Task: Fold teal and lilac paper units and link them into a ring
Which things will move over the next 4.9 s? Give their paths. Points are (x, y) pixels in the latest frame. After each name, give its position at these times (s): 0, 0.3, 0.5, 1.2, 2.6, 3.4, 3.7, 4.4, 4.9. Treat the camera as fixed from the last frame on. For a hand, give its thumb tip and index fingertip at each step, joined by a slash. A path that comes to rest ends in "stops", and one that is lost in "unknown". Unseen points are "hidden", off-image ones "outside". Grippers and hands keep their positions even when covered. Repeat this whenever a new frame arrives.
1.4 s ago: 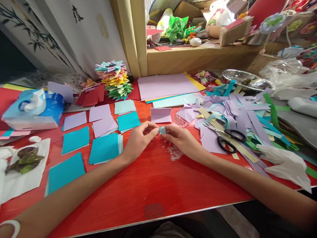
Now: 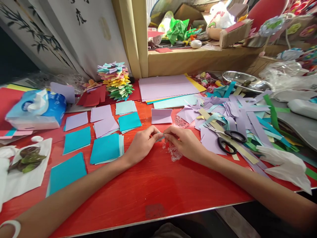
creased lilac paper square: (161, 116) (161, 116) (161, 116) (161, 116) (163, 114) (161, 112) (161, 112) (169, 137) (170, 140)
left hand: (164, 133)/(161, 139) (162, 136)/(159, 140) (166, 137)/(165, 135) (160, 131)/(159, 138) (161, 109)/(161, 110) (158, 108)/(157, 108) (155, 107)/(157, 108) (158, 128)/(156, 129) (161, 141)/(167, 136)
right hand: (167, 134)/(166, 140) (165, 128)/(166, 139) (165, 131)/(167, 137) (166, 135)/(166, 141) (174, 122)/(174, 131) (176, 120)/(175, 128) (175, 121)/(174, 129) (170, 129)/(166, 135) (168, 130)/(166, 137)

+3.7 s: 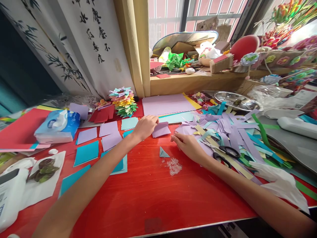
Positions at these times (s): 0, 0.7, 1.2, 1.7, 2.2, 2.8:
creased lilac paper square: (161, 129) (167, 152) (168, 155) (168, 156) (168, 161) (167, 160)
left hand: (156, 124)/(158, 125) (158, 144)/(156, 145) (160, 155)/(166, 151) (160, 157)/(166, 154) (161, 149)/(161, 151) (163, 150)/(160, 157)
right hand: (173, 137)/(173, 144) (168, 145)/(165, 150) (166, 146)/(165, 152) (166, 151)/(164, 153) (167, 156)/(160, 144) (164, 154)/(167, 158)

